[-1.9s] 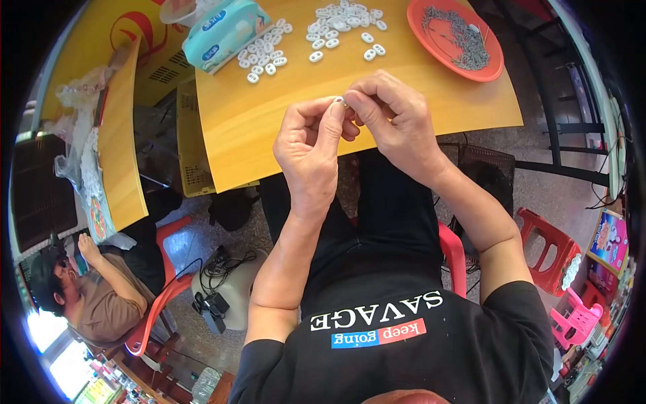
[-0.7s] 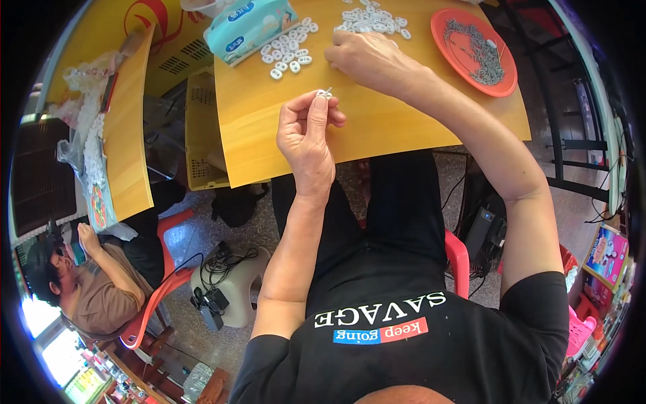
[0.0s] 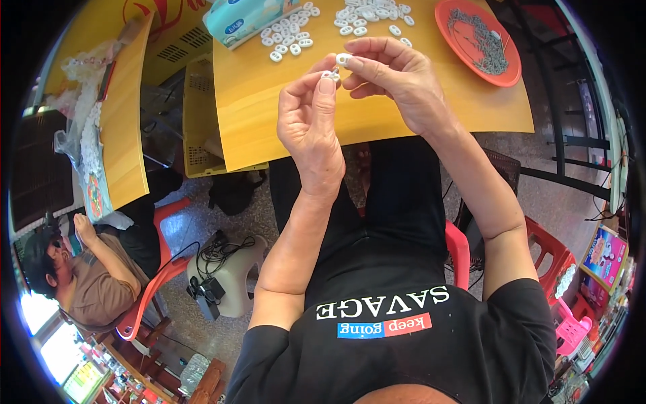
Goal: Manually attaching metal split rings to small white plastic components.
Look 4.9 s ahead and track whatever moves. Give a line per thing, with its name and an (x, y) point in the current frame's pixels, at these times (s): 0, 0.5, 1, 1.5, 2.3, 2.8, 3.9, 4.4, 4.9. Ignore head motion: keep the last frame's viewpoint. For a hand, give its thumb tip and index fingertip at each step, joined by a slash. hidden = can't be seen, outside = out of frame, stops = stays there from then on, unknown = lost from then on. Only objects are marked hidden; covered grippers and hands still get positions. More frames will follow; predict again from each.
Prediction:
small white plastic insert: (329, 76) (353, 77) (351, 77) (350, 79) hidden hidden hidden hidden hidden
small metal spring: (335, 70) (360, 73) (358, 75) hidden hidden hidden hidden hidden hidden
white oval two-hole plastic shell: (343, 60) (364, 63) (362, 64) (356, 74) (353, 84) (341, 94) hidden hidden hidden
left hand: (328, 84)/(323, 73) (350, 81)/(349, 75) (347, 83)/(346, 78) (351, 86)/(353, 82) (352, 92)/(357, 70) (351, 101)/(361, 88) (270, 70)/(257, 48) (372, 84)/(373, 71) (384, 94)/(386, 81)
right hand: (359, 58)/(347, 53) (382, 67)/(364, 59) (372, 71)/(363, 57) (364, 77)/(359, 68) (369, 82)/(358, 56) (356, 94)/(346, 47) (418, 46)/(418, 39) (412, 50)/(414, 44) (374, 28)/(371, 22)

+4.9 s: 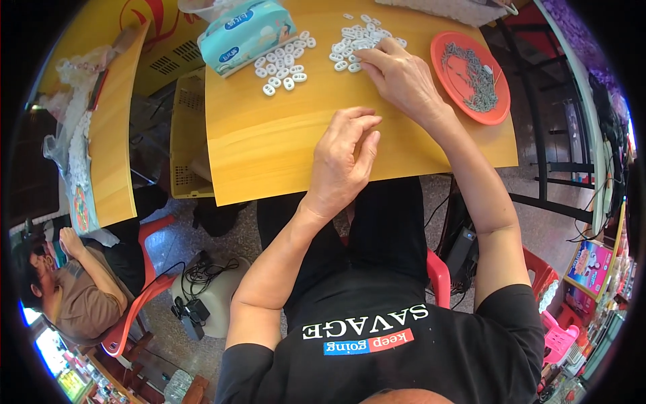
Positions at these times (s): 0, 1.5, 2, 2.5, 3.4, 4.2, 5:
small white plastic insert: hidden hidden (361, 76) (372, 86) (367, 109) (380, 126) (380, 131)
small white plastic insert: hidden hidden (356, 82) (369, 94) (337, 91) stops
left hand: (374, 135)/(377, 122) (374, 134)/(376, 122) (355, 117)/(356, 100) (360, 104)/(359, 87) (365, 108)/(373, 108) (374, 129)/(378, 123) (373, 133)/(377, 126)
right hand: (368, 63)/(365, 56) (341, 49)/(341, 43) (371, 74)/(369, 80) (379, 84)/(378, 92) (379, 121)/(382, 111) (474, 86)/(476, 83) (477, 92)/(474, 85)

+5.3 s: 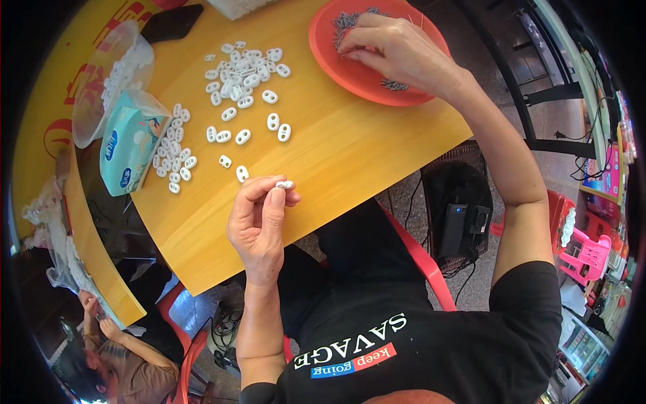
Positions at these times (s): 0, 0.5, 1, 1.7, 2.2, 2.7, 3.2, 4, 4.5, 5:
small white plastic insert: (285, 184) (285, 184) (286, 184) (285, 181) (288, 179) (298, 145) hidden hidden (298, 138) (298, 138)
small metal spring: hidden hidden hidden (366, 43) (367, 47) (367, 56) (365, 56) (384, 54) (372, 93) (360, 132)
right hand: (356, 53)/(351, 46) (374, 55)/(370, 47) (357, 59)/(354, 51) (375, 47)/(361, 41) (376, 50)/(367, 45) (378, 55)/(367, 52) (383, 56)/(365, 50) (397, 58)/(379, 48) (424, 45)/(408, 40) (389, 132)/(369, 124)

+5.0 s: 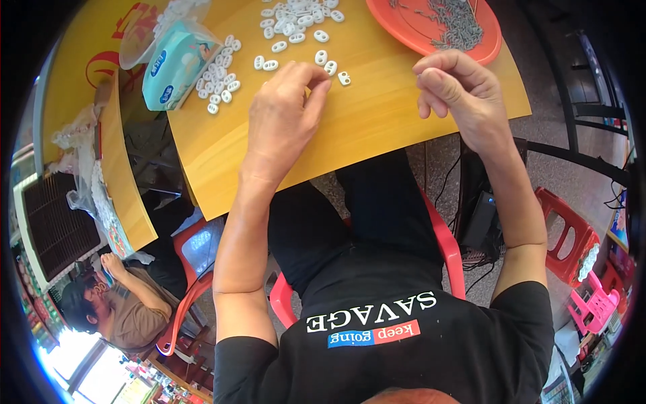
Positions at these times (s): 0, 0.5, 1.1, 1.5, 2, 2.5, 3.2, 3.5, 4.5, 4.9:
small white plastic insert: (344, 79) (344, 79) (344, 79) (350, 84) (348, 145) (345, 142) (324, 122) (323, 125) (314, 126) (312, 128)
small metal spring: (404, 77) (388, 110) (385, 110) hidden hidden hidden (331, 120) (328, 120) (321, 121) (321, 127)
left hand: (326, 84)/(322, 81) (385, 121)/(380, 111) (377, 113)/(378, 112) (353, 116)/(342, 89) (354, 164)/(345, 140) (341, 147)/(338, 143) (321, 132)/(326, 125) (316, 135)/(316, 127) (308, 137)/(311, 130) (306, 142)/(308, 130)
right hand: (432, 77)/(414, 69) (399, 104)/(386, 89) (394, 113)/(384, 104) (397, 105)/(390, 95) (394, 101)/(388, 92) (382, 109)/(377, 99) (343, 118)/(335, 112) (345, 118)/(331, 115) (333, 121)/(324, 112) (334, 127)/(322, 121)

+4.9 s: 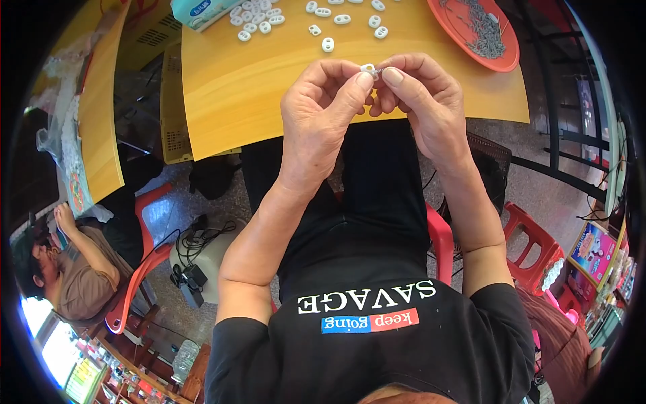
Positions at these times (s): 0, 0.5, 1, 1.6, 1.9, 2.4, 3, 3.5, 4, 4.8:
white oval two-hole plastic shell: (328, 44) (328, 44) (328, 44) (328, 44) (328, 44) (328, 44) (332, 47) (334, 54) (330, 64) (331, 63)
small white plastic insert: (368, 71) (367, 71) (367, 71) (371, 73) (366, 67) (309, 81) (288, 75) (296, 75) (301, 75) (310, 74)
small metal spring: (378, 72) (377, 72) (376, 73) (379, 76) (356, 76) (320, 77) (300, 68) (308, 70) (314, 70) (323, 72)
left hand: (366, 78)/(364, 71) (367, 79)/(363, 73) (367, 78)/(363, 75) (371, 79)/(368, 78) (367, 73)/(363, 73) (307, 87)/(307, 84) (285, 79)/(289, 77) (296, 79)/(298, 78) unknown
right hand: (393, 74)/(379, 68) (392, 72)/(379, 68) (392, 72)/(378, 69) (391, 75)/(383, 76) (380, 69)/(374, 71) (377, 48)/(373, 43) (336, 53)/(334, 44) (341, 46)/(333, 39) (350, 60)/(333, 49) (343, 63)/(332, 48)

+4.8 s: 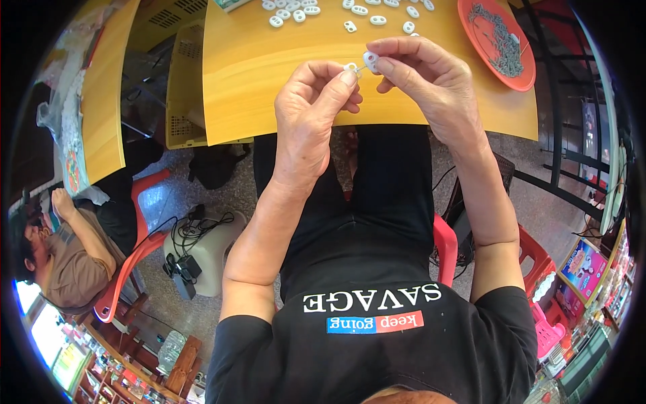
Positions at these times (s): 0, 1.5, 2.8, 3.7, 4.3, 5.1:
white oval two-hole plastic shell: (371, 62) (360, 67) (343, 79) hidden hidden hidden
small white plastic insert: (350, 26) (350, 26) (350, 26) (350, 26) (371, 34) (400, 48)
left hand: (349, 73)/(348, 73) (351, 73)/(355, 75) (336, 88)/(370, 77) (287, 53)/(286, 30) (334, 54)/(337, 38) (393, 68)/(395, 51)
right hand: (384, 63)/(372, 47) (373, 73)/(361, 56) (363, 86)/(359, 28) (469, 40)/(469, 34) (353, 38)/(356, 32) (409, 49)/(403, 40)

